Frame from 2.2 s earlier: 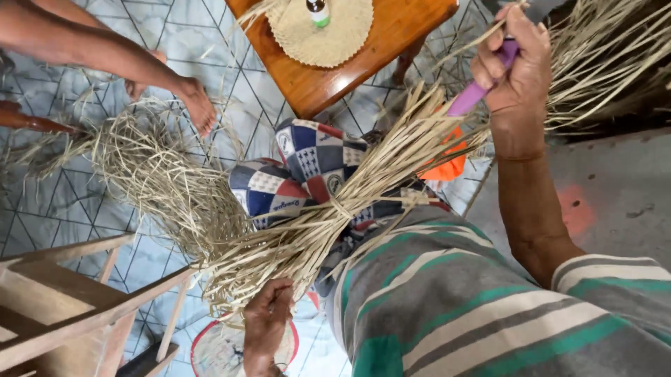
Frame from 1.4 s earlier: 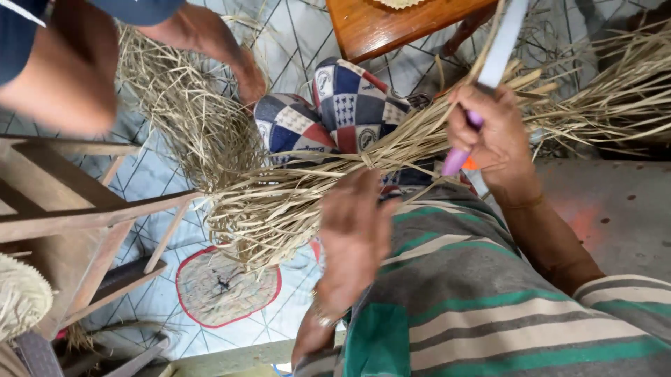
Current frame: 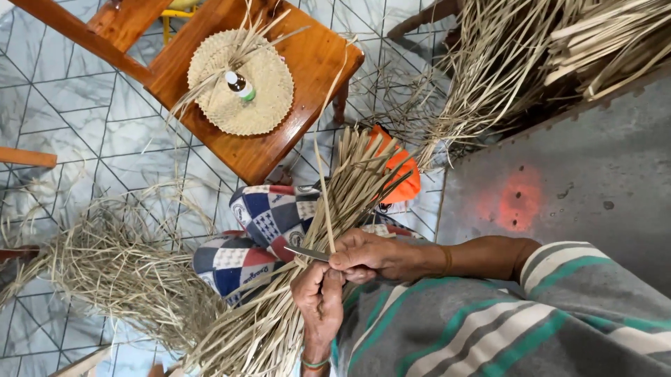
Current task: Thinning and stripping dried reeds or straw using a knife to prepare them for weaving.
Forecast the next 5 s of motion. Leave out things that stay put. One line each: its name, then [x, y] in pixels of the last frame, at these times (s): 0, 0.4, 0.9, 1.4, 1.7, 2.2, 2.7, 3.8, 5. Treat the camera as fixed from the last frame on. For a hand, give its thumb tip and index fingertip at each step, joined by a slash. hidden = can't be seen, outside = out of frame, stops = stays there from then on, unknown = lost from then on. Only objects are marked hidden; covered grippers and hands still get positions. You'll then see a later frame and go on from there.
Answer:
knife with purple handle: [330, 258] [341, 236] [350, 195] [325, 194] [318, 217] [317, 205] [327, 191] [332, 191] [344, 184]
single long dried reed strip: [323, 188] [334, 223] [301, 251] [300, 206] [300, 213] [295, 231] [286, 234] [308, 214] [294, 224]
left hand: [331, 269]/[331, 288] [322, 274]/[326, 298] outside [223, 263]/[200, 260] [301, 233]/[305, 255] [231, 295]/[236, 312] [195, 327]/[204, 348] [334, 215]/[316, 206] [217, 287]/[222, 301]
right hand: [334, 263]/[355, 269] [344, 237]/[369, 254] [348, 194]/[371, 208] [328, 190]/[346, 209] [313, 210]/[337, 235] [317, 197]/[340, 222] [325, 183]/[344, 208] [324, 185]/[341, 205] [342, 182]/[364, 201]

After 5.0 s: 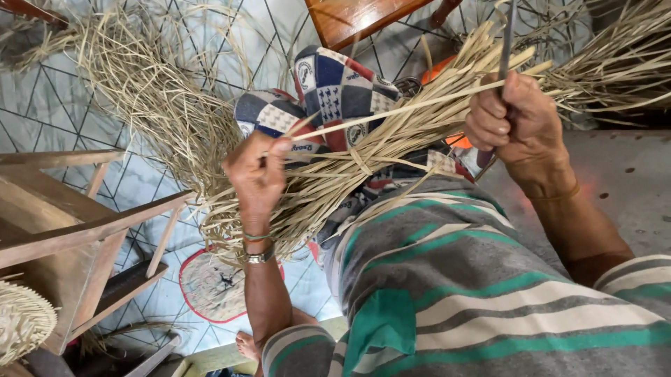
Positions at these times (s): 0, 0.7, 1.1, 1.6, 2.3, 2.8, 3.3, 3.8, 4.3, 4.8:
knife with purple handle: [500, 86] [438, 103] [432, 106] [466, 97] [527, 74] [628, 20] [494, 18] [435, 31] [467, 29] [511, 43]
single long dried reed strip: [404, 109] [383, 120] [393, 124] [390, 118] [355, 112] [372, 94] [470, 22] [425, 31] [341, 17] [269, 47]
left hand: [281, 140]/[277, 158] [414, 126]/[400, 82] [399, 135]/[390, 151] [283, 152]/[294, 152] [185, 152]/[192, 167] [129, 175]/[139, 184] [315, 64]/[315, 50] [415, 20]/[414, 27] [362, 4]/[361, 26] [210, 32]/[222, 55]
right hand: [508, 80]/[505, 119] [435, 101]/[452, 133] [439, 114]/[445, 139] [469, 99]/[461, 106] [535, 69]/[539, 105] [626, 29]/[618, 64] [491, 14]/[495, 70] [428, 44]/[441, 68] [465, 28]/[455, 72] [519, 45]/[497, 84]

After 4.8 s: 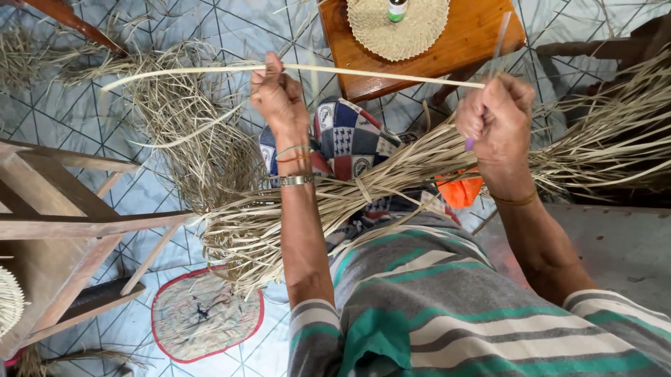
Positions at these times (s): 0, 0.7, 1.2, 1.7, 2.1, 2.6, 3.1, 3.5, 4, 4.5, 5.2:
knife with purple handle: [489, 84] [609, 146] [430, 94] [459, 77] [513, 44] [529, 51] [527, 58] [535, 56] [529, 60] [434, 100] [412, 126]
single long dried reed strip: [315, 69] [226, 96] [240, 72] [227, 122] [233, 124] [234, 127] [234, 144] [237, 138] [254, 145] [288, 134] [293, 177]
left hand: [267, 58]/[272, 76] [183, 106]/[187, 103] [379, 90]/[377, 95] [384, 121]/[386, 127] [347, 136]/[350, 146] [323, 140]/[328, 148] [327, 136]/[331, 139] [323, 137]/[327, 144] [355, 132]/[368, 135] [397, 111]/[402, 121] [397, 123]/[397, 129]
right hand: [494, 83]/[479, 114] [656, 142]/[651, 132] [407, 91]/[387, 104] [425, 76]/[423, 82] [472, 35]/[471, 46] [498, 33]/[496, 56] [505, 33]/[502, 55] [508, 30]/[505, 50] [499, 40]/[497, 57] [419, 94]/[412, 102] [408, 112]/[409, 141]

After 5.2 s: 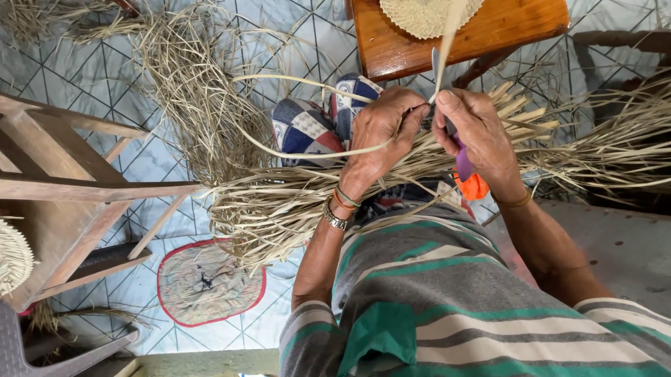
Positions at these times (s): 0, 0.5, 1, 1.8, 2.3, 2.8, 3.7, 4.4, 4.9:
knife with purple handle: [442, 109] [460, 106] [474, 109] [485, 119] [542, 178] [493, 224] hidden [598, 146] [403, 162]
single long dried reed strip: [309, 156] [328, 167] [354, 169] [382, 180] [336, 121] [327, 78] [313, 53] [298, 112] [343, 168]
left hand: [427, 105]/[427, 111] [432, 111]/[429, 115] [448, 112]/[446, 113] [457, 115]/[457, 118] [383, 89]/[380, 73] [373, 85]/[375, 80] [361, 81]/[364, 79] [324, 104]/[341, 95] [362, 168]/[394, 163]
right hand: [441, 93]/[437, 126] [447, 106]/[446, 130] [465, 98]/[465, 130] [480, 105]/[477, 139] [541, 179]/[549, 177] [458, 204]/[471, 217] [478, 172]/[476, 179] [591, 145]/[559, 155] [410, 166]/[417, 192]

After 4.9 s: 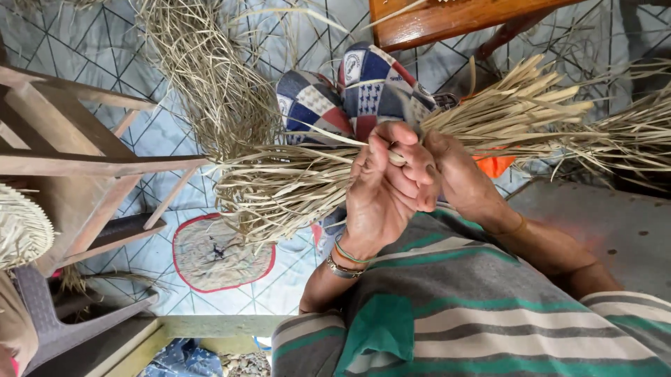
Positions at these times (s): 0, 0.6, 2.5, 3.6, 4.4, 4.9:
knife with purple handle: [417, 136] [437, 150] [441, 123] [484, 128] [409, 119] [396, 143]
single long dried reed strip: [351, 141] [361, 141] [385, 129] [361, 144] [386, 95] [370, 110]
left hand: [372, 142]/[408, 137] [372, 136]/[399, 136] [351, 136]/[359, 112] [185, 165]/[185, 165] [371, 57]/[391, 67] [343, 45]/[347, 53]
right hand: [425, 140]/[431, 168] [430, 147]/[417, 151] [451, 118]/[439, 142] [493, 115]/[483, 147] [371, 129]/[406, 126] [363, 150]/[392, 153]

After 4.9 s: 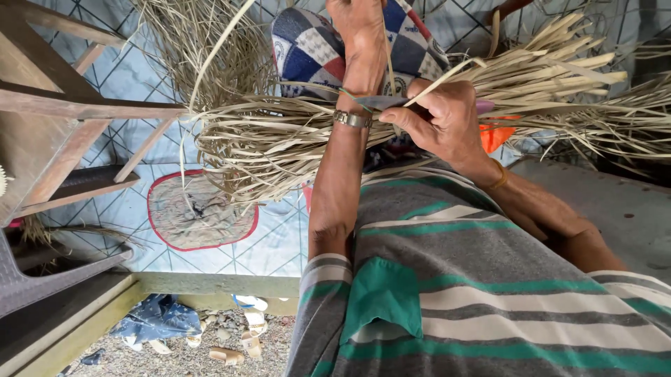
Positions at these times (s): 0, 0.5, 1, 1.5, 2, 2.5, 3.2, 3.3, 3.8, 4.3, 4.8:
knife with purple handle: [421, 104] [432, 95] [441, 88] [505, 88] [538, 89] [576, 109] [662, 143] [625, 135] [454, 99] [457, 100] hidden
single long dried reed strip: [389, 63] [365, 58] [364, 19] [517, 57] [457, 85] [460, 92] [304, 75] [370, 53] [425, 107] [371, 108] [474, 119]
left hand: outside outside [408, 17]/[424, 9] [452, 64]/[458, 87] [329, 66]/[349, 105] [301, 58]/[302, 102] [241, 81]/[255, 101] [272, 56]/[285, 86] [359, 92]/[378, 113] [249, 116]/[275, 124] [465, 116]/[468, 92]
right hand: [383, 109]/[415, 115] [393, 212]/[420, 212] [461, 44]/[431, 87] [508, 73]/[492, 118] [539, 71]/[524, 111] [586, 91]/[570, 128] outside [571, 131]/[578, 126] [442, 98]/[457, 124] [445, 96]/[450, 122] [430, 116]/[426, 124]

